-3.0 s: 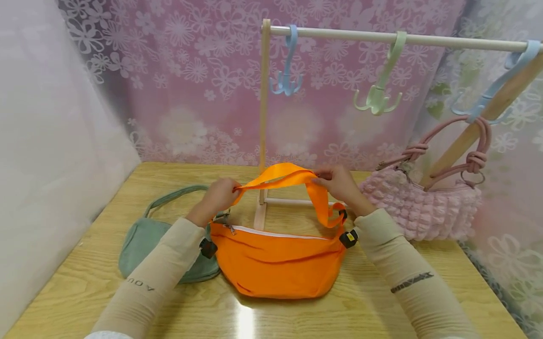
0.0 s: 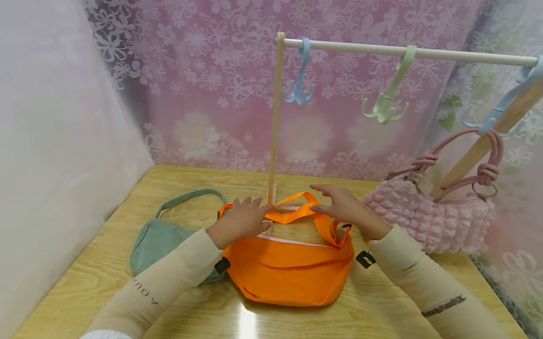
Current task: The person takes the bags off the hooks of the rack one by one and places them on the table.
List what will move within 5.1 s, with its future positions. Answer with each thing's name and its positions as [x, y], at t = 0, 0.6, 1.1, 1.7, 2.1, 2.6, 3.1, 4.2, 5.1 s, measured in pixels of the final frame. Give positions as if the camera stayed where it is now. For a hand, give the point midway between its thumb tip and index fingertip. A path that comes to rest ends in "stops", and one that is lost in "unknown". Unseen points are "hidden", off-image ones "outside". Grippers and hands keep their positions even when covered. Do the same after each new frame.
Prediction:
left hand: [280, 215] [303, 208] [340, 189] [398, 171] [436, 155] [448, 139] [451, 137] [470, 145] [466, 138]
right hand: [315, 197] [333, 197] [380, 179] [477, 104] [517, 64] outside outside outside [542, 50]

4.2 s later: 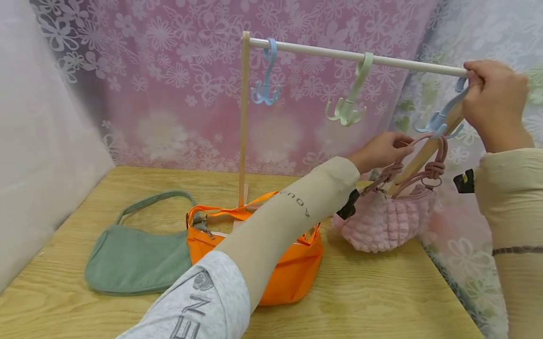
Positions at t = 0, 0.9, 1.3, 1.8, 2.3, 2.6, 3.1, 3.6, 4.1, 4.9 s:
pink puffy handbag: [385, 219] [385, 211] [380, 208] [382, 206] [385, 202] [388, 201] [383, 205] [384, 219] [384, 237] [362, 228]
left hand: [419, 146] [416, 139] [419, 129] [422, 119] [431, 111] [434, 108] [425, 114] [425, 120] [417, 125] [398, 126]
right hand: [475, 62] [473, 64] [473, 65] [473, 64] [473, 65] [473, 65] [469, 66] [476, 66] [480, 73] [410, 158]

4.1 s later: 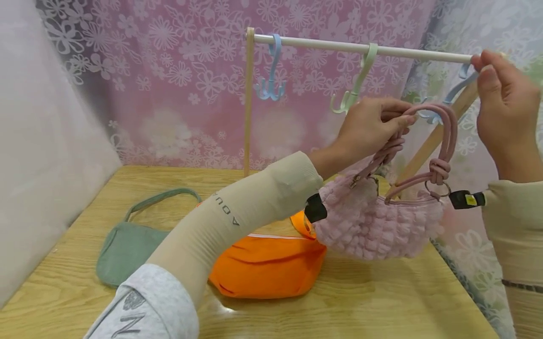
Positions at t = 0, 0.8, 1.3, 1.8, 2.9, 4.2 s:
pink puffy handbag: [378, 224] [363, 218] [370, 226] [376, 229] [389, 236] [380, 250]
left hand: [419, 116] [400, 118] [402, 133] [391, 145] [387, 180] [348, 186]
right hand: [485, 61] [413, 150] [424, 154] [437, 148] [444, 146] [385, 178]

